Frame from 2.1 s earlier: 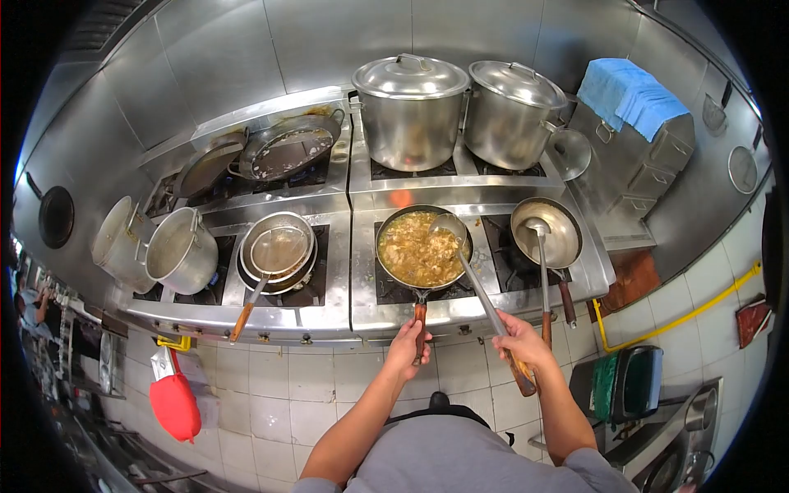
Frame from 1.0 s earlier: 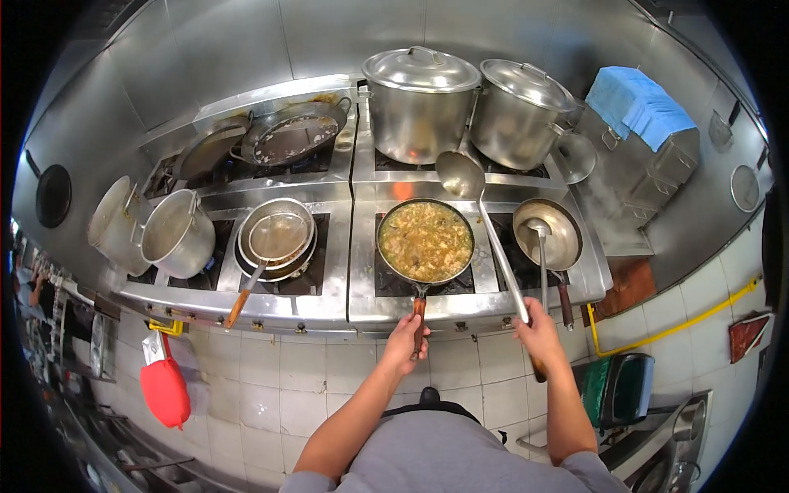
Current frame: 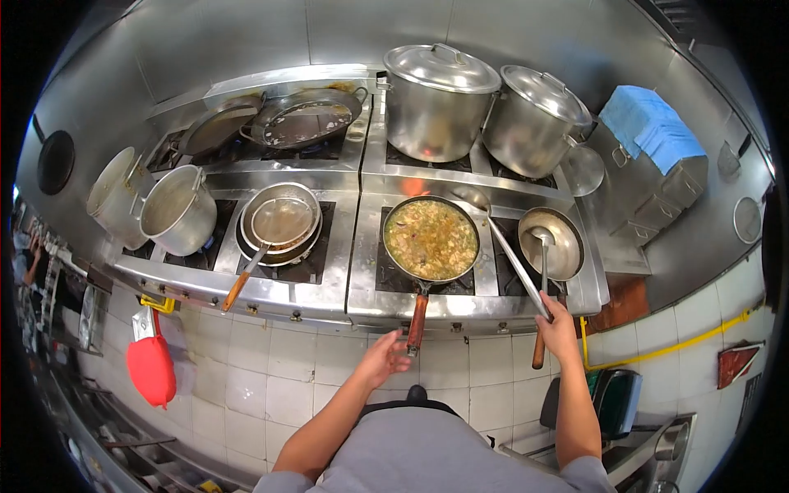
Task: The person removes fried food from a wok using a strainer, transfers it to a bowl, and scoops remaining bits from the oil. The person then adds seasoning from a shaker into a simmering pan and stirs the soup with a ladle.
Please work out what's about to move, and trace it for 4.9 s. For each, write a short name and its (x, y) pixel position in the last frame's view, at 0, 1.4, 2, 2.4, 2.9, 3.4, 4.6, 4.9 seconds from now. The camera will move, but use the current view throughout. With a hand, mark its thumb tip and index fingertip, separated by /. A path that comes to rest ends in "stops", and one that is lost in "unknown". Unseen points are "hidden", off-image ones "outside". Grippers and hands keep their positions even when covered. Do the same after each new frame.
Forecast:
long steel ladle with wooden grip: (515, 263) (507, 276) (497, 289) (487, 291) (473, 267) (489, 278) (480, 264) (472, 272)
left hand: (395, 332)/(402, 330) (328, 410)/(329, 412) (328, 412)/(328, 414) stops
right hand: (540, 316)/(542, 291) (525, 323)/(530, 302) (524, 325)/(526, 304) (517, 316)/(510, 302) (497, 292)/(496, 275) (512, 304)/(511, 288) (497, 293)/(499, 273) (486, 295)/(489, 274)

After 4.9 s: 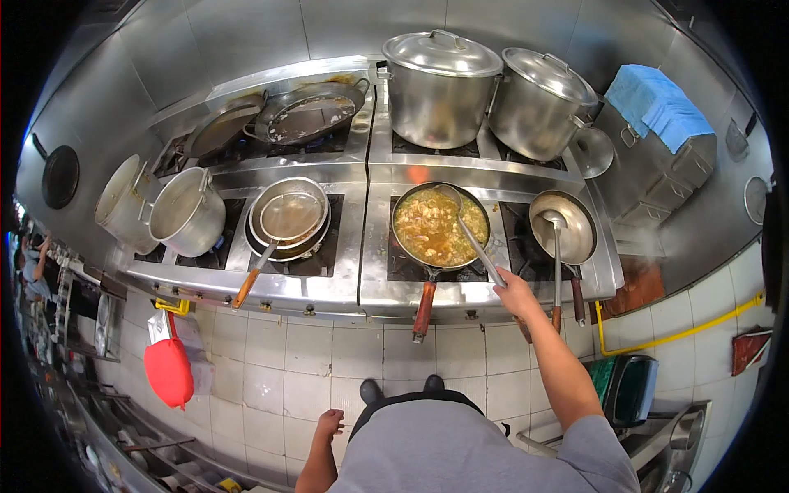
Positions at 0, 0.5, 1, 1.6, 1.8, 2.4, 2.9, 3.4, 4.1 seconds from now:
long steel ladle with wooden grip: (483, 258) (478, 279) (488, 274) (482, 280) (485, 272) (483, 281) (487, 273) (487, 281) (485, 290)
right hand: (499, 281)/(500, 259) (491, 305)/(487, 293) (498, 312)/(498, 294) (493, 318)/(493, 300) (495, 317)/(499, 296) (498, 323)/(502, 300) (502, 325)/(509, 303) (510, 331)/(512, 305) (506, 326)/(503, 299)

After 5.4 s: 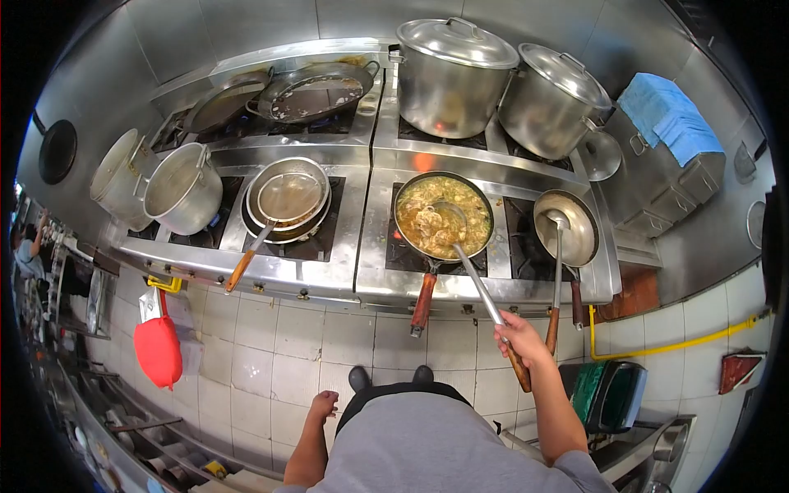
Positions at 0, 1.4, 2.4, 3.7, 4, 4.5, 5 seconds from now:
long steel ladle with wooden grip: (482, 290) (508, 264) (470, 265) (509, 265) (516, 267) (502, 255) (480, 262)
right hand: (496, 325)/(491, 311) (520, 311)/(526, 291) (478, 287)/(476, 286) (515, 309)/(522, 281) (524, 311)/(532, 282) (511, 292)/(516, 266) (485, 282)/(481, 278)

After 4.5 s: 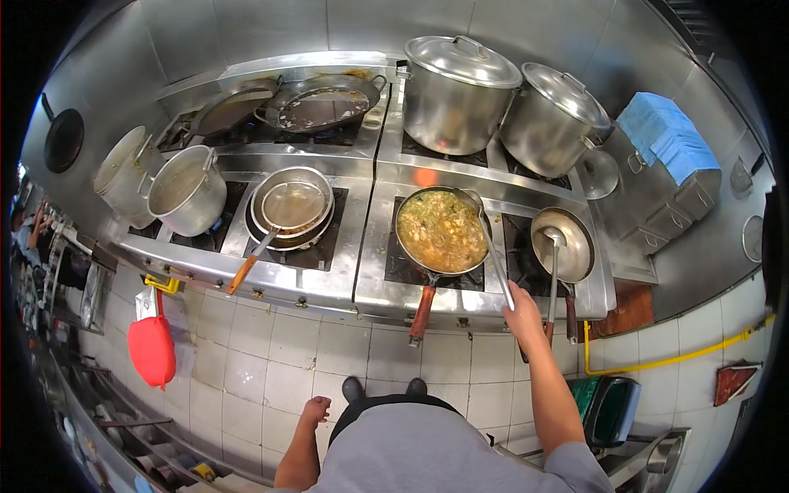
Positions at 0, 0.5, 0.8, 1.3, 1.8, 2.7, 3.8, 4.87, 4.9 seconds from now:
long steel ladle with wooden grip: (499, 270) (478, 275) (477, 293) (492, 290) (498, 300) (479, 313) (483, 276) (490, 293) (490, 294)
right hand: (507, 305)/(513, 280) (482, 295)/(479, 291) (488, 311)/(481, 305) (495, 330)/(496, 307) (517, 341)/(518, 313) (503, 349)/(497, 323) (496, 310)/(500, 290) (503, 319)/(499, 316) (503, 320)/(499, 317)

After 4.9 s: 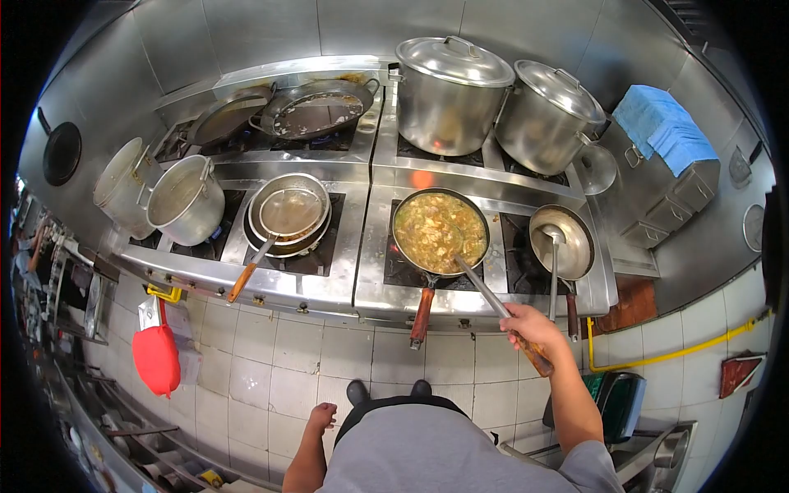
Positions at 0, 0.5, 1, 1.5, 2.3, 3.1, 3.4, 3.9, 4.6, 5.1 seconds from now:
long steel ladle with wooden grip: (488, 295) (473, 301) (486, 289) (494, 272) (472, 294) (480, 295) (489, 281) (470, 290) (498, 279) (476, 307)
right hand: (502, 320)/(498, 317) (491, 325)/(482, 320) (494, 319)/(488, 301) (500, 313)/(508, 285) (476, 325)/(477, 305) (487, 329)/(483, 305) (499, 320)/(505, 292) (494, 327)/(491, 302) (514, 321)/(519, 297) (493, 352)/(493, 327)

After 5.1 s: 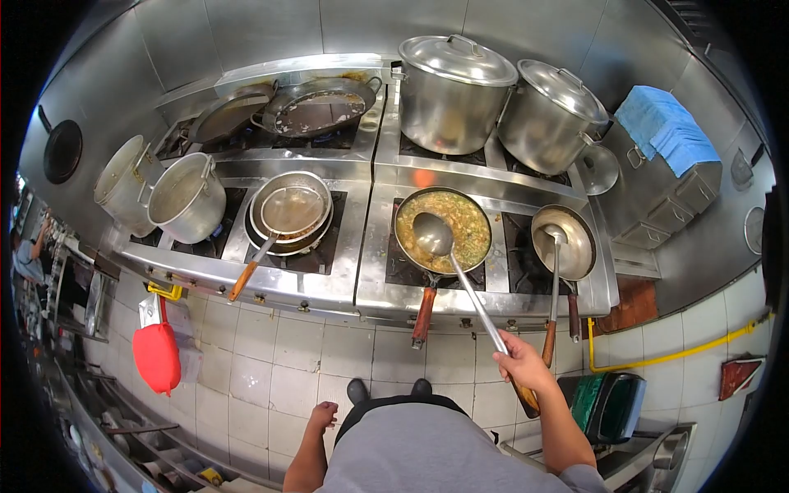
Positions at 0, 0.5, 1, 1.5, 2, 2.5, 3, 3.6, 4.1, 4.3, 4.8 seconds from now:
long steel ladle with wooden grip: (478, 307) (494, 312) (513, 286) (491, 310) (476, 273) (477, 313) (502, 292) (463, 306) (478, 293) (468, 315) (503, 302)
right hand: (494, 352)/(495, 327) (511, 358)/(512, 334) (527, 333)/(533, 307) (514, 348)/(510, 322) (487, 312)/(492, 287) (491, 353)/(489, 330) (500, 330)/(508, 309) (475, 342)/(475, 320) (485, 336)/(490, 312) (481, 357)/(482, 333) (508, 343)/(516, 318)

